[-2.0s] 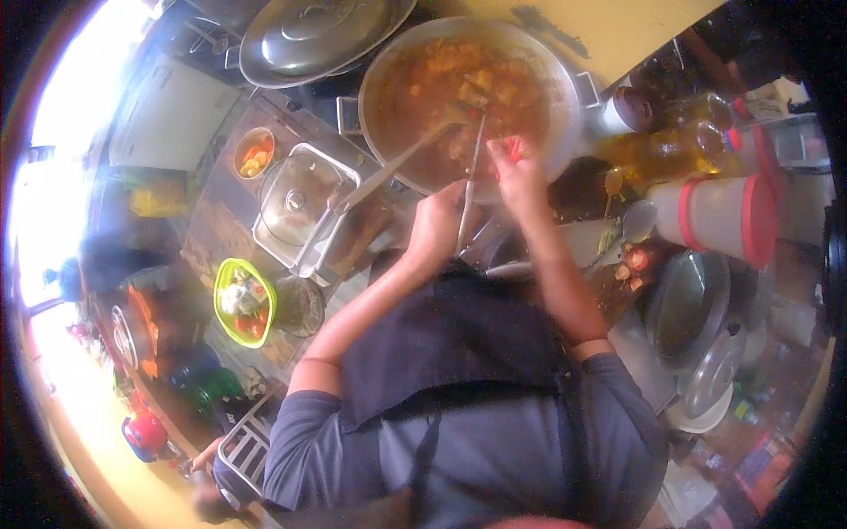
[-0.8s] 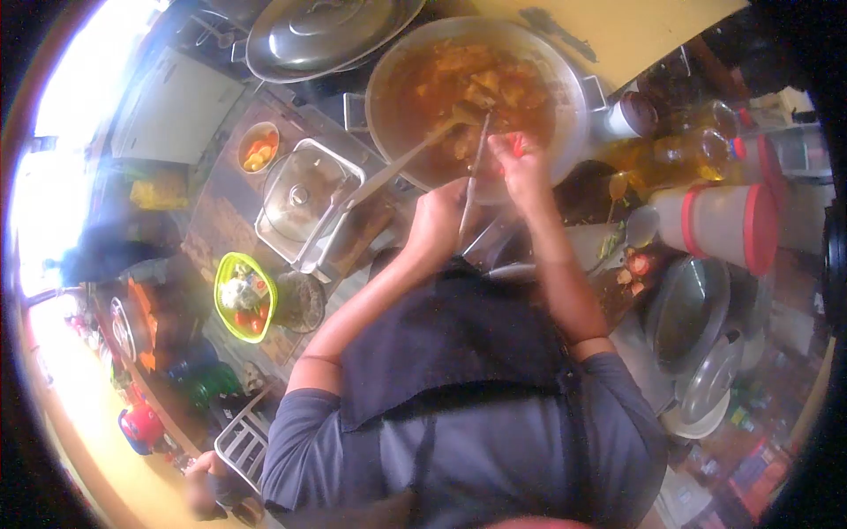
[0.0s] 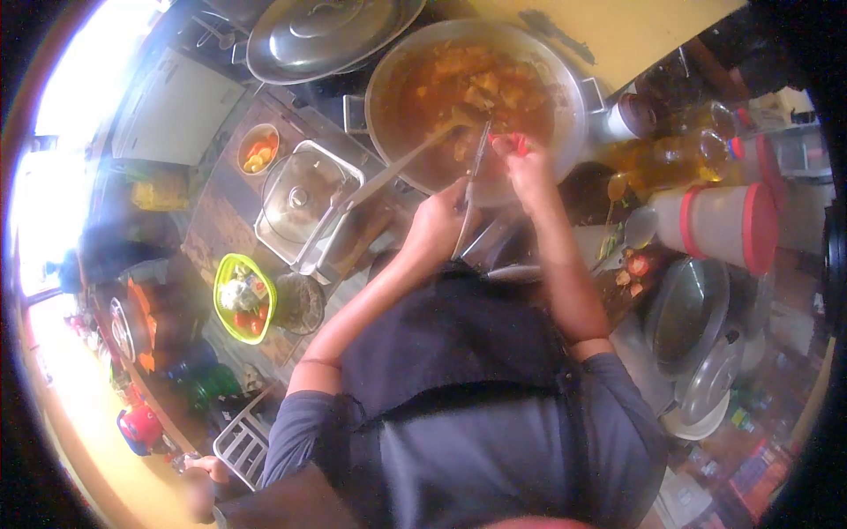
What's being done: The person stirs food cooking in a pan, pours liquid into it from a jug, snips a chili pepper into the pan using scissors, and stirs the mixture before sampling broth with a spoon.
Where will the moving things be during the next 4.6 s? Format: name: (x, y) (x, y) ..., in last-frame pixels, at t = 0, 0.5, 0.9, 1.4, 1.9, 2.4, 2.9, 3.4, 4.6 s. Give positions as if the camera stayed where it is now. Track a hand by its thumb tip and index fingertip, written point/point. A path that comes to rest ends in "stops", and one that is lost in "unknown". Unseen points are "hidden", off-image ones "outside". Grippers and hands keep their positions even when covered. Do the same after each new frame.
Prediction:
metal kitchen scissors: (474, 181) (470, 181) (473, 184) (472, 187) (467, 185) (468, 184) (491, 182) (480, 177) (473, 174)
bunch of red chili peppers: (513, 143) (512, 144) (512, 145) (513, 145) (601, 217) (627, 220) (521, 150) (505, 146) (517, 148)
left hand: (473, 211)/(473, 189) (475, 214)/(475, 194) (471, 213)/(472, 190) (469, 218)/(475, 199) (471, 232)/(482, 205) (467, 233)/(476, 211) (490, 219)/(482, 182) (479, 210)/(471, 172) (474, 213)/(472, 183)
right hand: (494, 140)/(496, 143) (491, 139)/(496, 144) (490, 141)/(491, 147) (493, 145)/(497, 149) (598, 215)/(605, 214) (620, 219)/(622, 214) (525, 147)/(523, 142) (508, 145)/(507, 140) (495, 145)/(492, 144)

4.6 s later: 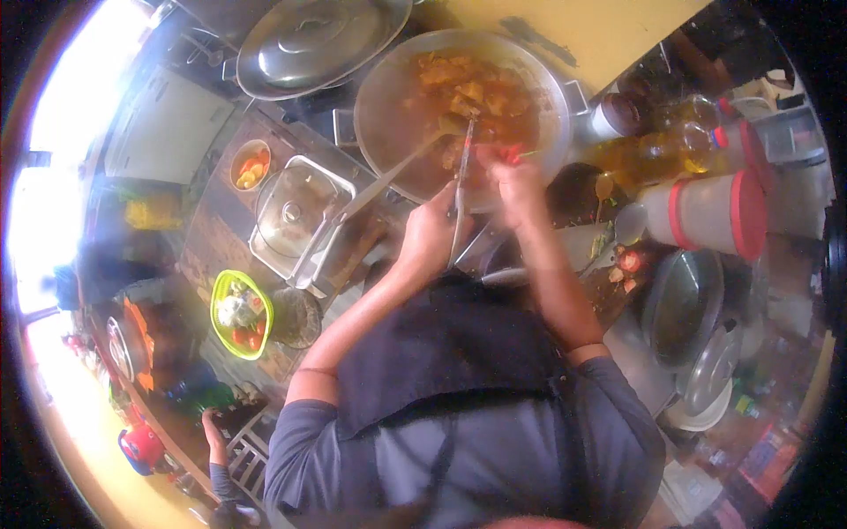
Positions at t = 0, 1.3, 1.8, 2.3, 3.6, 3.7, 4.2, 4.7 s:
bunch of red chili peppers: (503, 153) (503, 149) (501, 147) (501, 151) (504, 143) (506, 144) (525, 153) (609, 207)
left hand: (465, 219)/(462, 190) (468, 224)/(462, 188) (466, 222)/(466, 199) (461, 222)/(464, 200) (463, 223)/(464, 197) (462, 218)/(463, 193) (466, 226)/(467, 211) (465, 223)/(463, 201)
right hand: (482, 151)/(479, 151) (482, 147)/(479, 145) (480, 146)/(477, 145) (477, 148)/(475, 148) (483, 141)/(480, 143) (483, 139)/(479, 140) (507, 148)/(509, 152) (597, 209)/(604, 201)

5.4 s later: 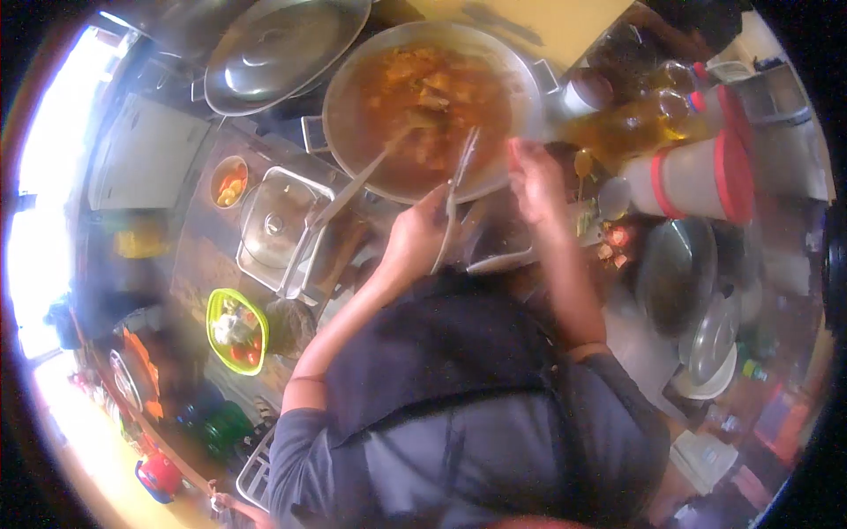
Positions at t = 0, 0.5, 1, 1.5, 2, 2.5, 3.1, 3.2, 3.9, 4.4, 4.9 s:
metal kitchen scissors: (454, 186) (439, 183) (439, 180) (436, 179) (436, 178) (436, 180) (439, 180) stops
bunch of red chili peppers: (513, 152) (457, 137) (458, 140) (453, 139) (448, 135) (450, 137) (454, 137) (454, 136) (457, 134) (459, 133) (466, 132)
left hand: (460, 219)/(448, 188) (447, 215)/(436, 182) (445, 213)/(442, 200) (443, 211)/(437, 182) (441, 213)/(440, 184) (438, 211)/(434, 183) (444, 209)/(439, 180) stops
right hand: (516, 143)/(511, 140) (458, 140)/(456, 140) (452, 138)/(454, 141) (450, 135)/(452, 140) (446, 135)/(446, 138) (447, 135)/(450, 140) (450, 133)/(453, 136) (451, 134)/(453, 138) (450, 133)/(452, 137) (452, 129)/(456, 129) (455, 128)/(460, 127)

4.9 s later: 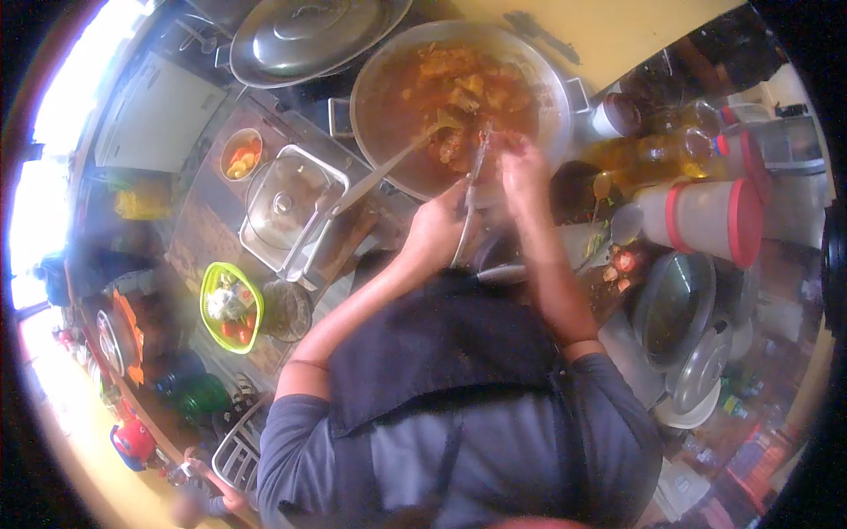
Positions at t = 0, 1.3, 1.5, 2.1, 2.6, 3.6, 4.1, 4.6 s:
metal kitchen scissors: (471, 186) (455, 180) (462, 181) (458, 182) (469, 188) (464, 182) stops
bunch of red chili peppers: (499, 140) (590, 201) (586, 197) (573, 183) (560, 169) (520, 136) (493, 136) (488, 147)
left hand: (470, 216)/(472, 192) (463, 236)/(474, 222) (469, 225)/(477, 204) (465, 219)/(466, 199) (474, 224)/(470, 209) (467, 217)/(466, 187) (469, 215)/(463, 183) (461, 209)/(459, 177)
right hand: (490, 135)/(494, 134) (584, 194)/(588, 197) (598, 206)/(599, 209) (613, 203)/(614, 208) (571, 161)/(561, 152) (524, 134)/(504, 130) (495, 144)/(491, 147) (483, 148)/(486, 154)

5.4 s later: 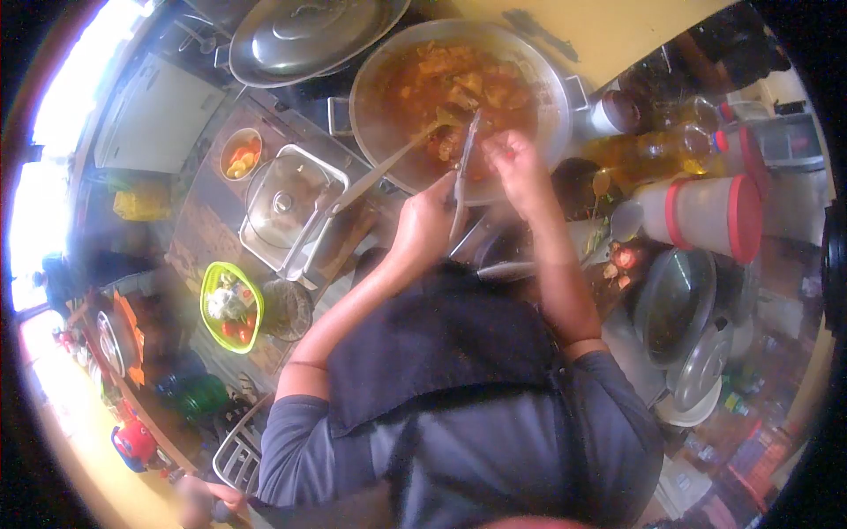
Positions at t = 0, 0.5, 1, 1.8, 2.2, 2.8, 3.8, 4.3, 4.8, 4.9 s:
metal kitchen scissors: (462, 175) (462, 176) (465, 181) (467, 184) (466, 187) stops
left hand: (464, 207)/(463, 179) (462, 207)/(458, 169) (467, 213)/(464, 184) (469, 215)/(464, 186) (474, 218)/(470, 187) (469, 218)/(467, 191) (474, 221)/(471, 194) (475, 225)/(471, 196) (468, 237)/(472, 223) (469, 233)/(475, 216)
right hand: (483, 144)/(484, 151) (482, 144)/(483, 151) (485, 144)/(483, 146) (485, 144)/(484, 151) (489, 141)/(489, 148) (489, 143)/(489, 147) (488, 143)/(489, 145) (494, 145)/(495, 147) (596, 204)/(601, 209) (601, 200)/(606, 211)

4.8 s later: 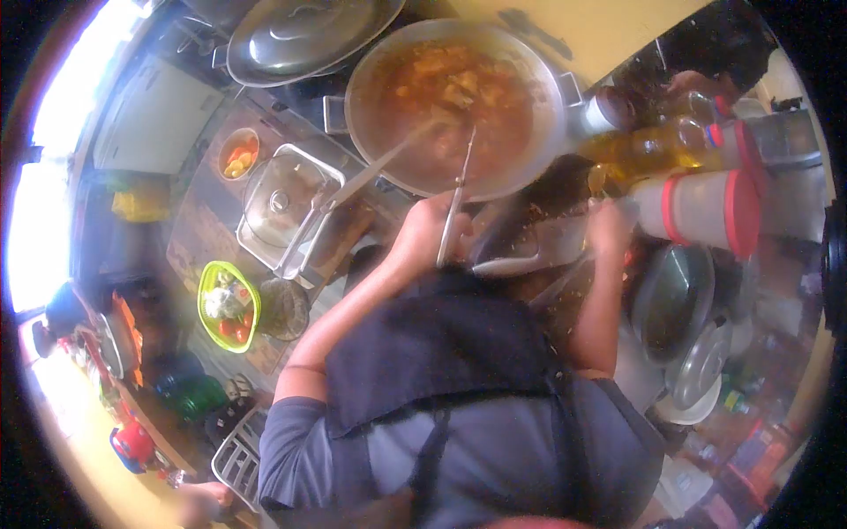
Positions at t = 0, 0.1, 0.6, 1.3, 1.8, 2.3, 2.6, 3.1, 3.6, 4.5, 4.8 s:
metal kitchen scissors: (459, 188) (461, 187) (461, 188) (467, 189) (459, 181) (462, 182) (462, 184) (458, 184) (461, 186) (463, 187) (442, 177)
bunch of red chili peppers: hidden hidden hidden (524, 143) (476, 135) (476, 139) (482, 139) (477, 141) (473, 144) (478, 146) hidden
left hand: (462, 232)/(466, 219) (463, 228)/(469, 211) (466, 227)/(468, 204) (469, 220)/(459, 190) (462, 214)/(460, 188) (468, 215)/(465, 191) (465, 214)/(463, 185) (467, 218)/(464, 185) (466, 222)/(467, 195) (468, 221)/(466, 191) (448, 211)/(440, 188)
right hand: (591, 199)/(597, 205) (596, 195)/(601, 207) (584, 172)/(586, 178) (532, 140)/(528, 138) (485, 142)/(485, 146) (485, 139)/(485, 143) (488, 137)/(486, 139) (483, 142)/(480, 142) (480, 143)/(480, 145) (484, 146)/(483, 143) (519, 157)/(525, 157)

